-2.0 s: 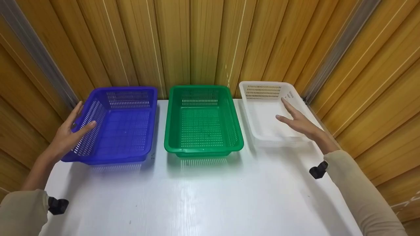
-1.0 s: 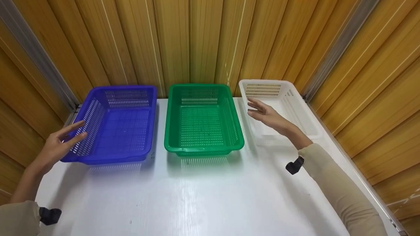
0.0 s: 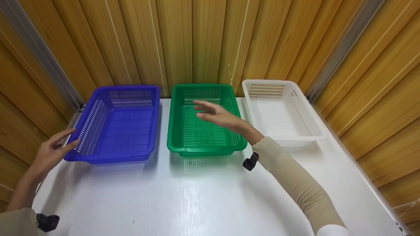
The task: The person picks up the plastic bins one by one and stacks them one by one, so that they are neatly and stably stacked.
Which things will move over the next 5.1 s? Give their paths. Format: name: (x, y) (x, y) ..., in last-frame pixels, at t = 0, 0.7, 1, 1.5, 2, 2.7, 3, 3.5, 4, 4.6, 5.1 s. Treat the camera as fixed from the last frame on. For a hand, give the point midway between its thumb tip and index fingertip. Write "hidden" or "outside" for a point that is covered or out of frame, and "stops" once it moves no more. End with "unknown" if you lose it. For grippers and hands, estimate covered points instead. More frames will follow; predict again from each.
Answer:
blue plastic bin: (121, 125) (121, 125) (121, 125) (121, 125) (121, 125) (120, 124) (121, 123) (118, 121) (117, 115) (127, 108) (131, 103)
left hand: (80, 136) (74, 145) (74, 145) (74, 145) (73, 145) (79, 145) (84, 144) (80, 142) (78, 140) (85, 128) (90, 125)
right hand: (200, 111) (162, 124) (155, 128) (152, 130) (154, 130) (152, 134) (154, 133) (157, 128) (159, 122) (169, 117) (177, 115)

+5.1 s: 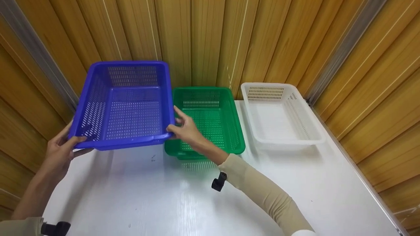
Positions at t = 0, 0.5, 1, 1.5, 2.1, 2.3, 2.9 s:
blue plastic bin: (127, 107) (131, 97) (145, 97) (155, 97) (170, 97) (175, 96) (183, 95)
left hand: (85, 129) (88, 124) (104, 122) (114, 120) (129, 118) (135, 119) (145, 118)
right hand: (175, 118) (182, 110) (192, 107) (205, 108) (219, 108) (223, 109) (232, 109)

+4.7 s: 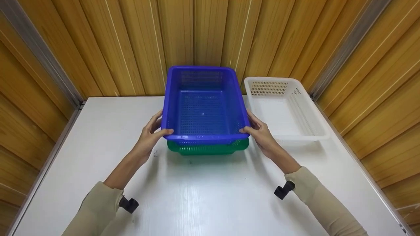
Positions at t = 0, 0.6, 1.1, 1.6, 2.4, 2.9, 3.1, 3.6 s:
blue plastic bin: (204, 107) (204, 112) (200, 116) stops
green plastic bin: (207, 119) (207, 119) (201, 120) stops
left hand: (171, 122) (173, 127) (170, 132) (168, 134) (166, 133) (167, 123) (178, 118) (214, 116)
right hand: (247, 121) (246, 126) (241, 130) (239, 131) (237, 130) (248, 125) (257, 120) (293, 110)

